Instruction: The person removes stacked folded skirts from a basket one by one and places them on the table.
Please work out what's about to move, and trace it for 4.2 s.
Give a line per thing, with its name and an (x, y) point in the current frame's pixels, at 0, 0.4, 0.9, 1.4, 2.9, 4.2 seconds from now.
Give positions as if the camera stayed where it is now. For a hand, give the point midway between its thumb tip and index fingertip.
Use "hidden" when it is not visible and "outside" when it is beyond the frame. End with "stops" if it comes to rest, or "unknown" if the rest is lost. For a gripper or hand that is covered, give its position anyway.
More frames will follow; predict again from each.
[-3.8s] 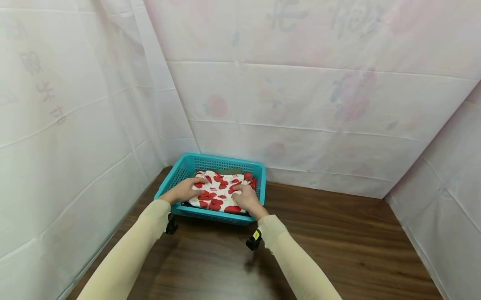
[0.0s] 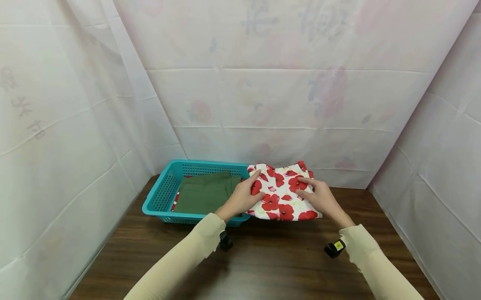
white skirt with red flowers: (282, 193) (296, 197) (304, 199) (311, 199) (335, 202) (335, 210)
left hand: (257, 182) (271, 185) (278, 188) (285, 189) (312, 204) (309, 218)
right hand: (292, 186) (306, 190) (315, 192) (319, 193) (343, 195) (345, 205)

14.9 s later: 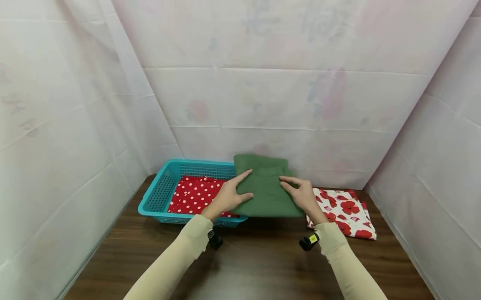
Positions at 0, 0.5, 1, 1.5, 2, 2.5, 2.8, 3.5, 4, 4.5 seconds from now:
folded green skirt: (265, 187) (286, 190) (297, 204) (289, 204) (283, 207) stops
left hand: (246, 183) (267, 185) (279, 197) (269, 197) (262, 201) (261, 202) (257, 202) (267, 201) (273, 189) (258, 169)
right hand: (274, 180) (295, 184) (306, 198) (297, 199) (288, 201) (286, 206) (282, 205) (291, 198) (294, 190) (290, 178)

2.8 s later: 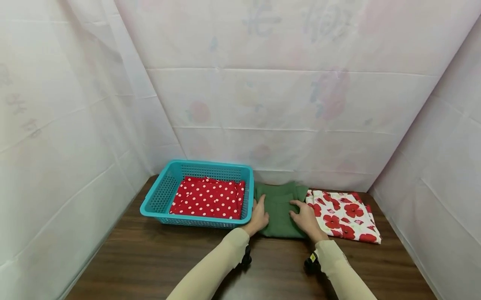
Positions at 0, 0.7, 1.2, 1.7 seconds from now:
left hand: (258, 203) (268, 202) (274, 190) (259, 170)
right hand: (284, 207) (293, 200) (297, 191) (293, 180)

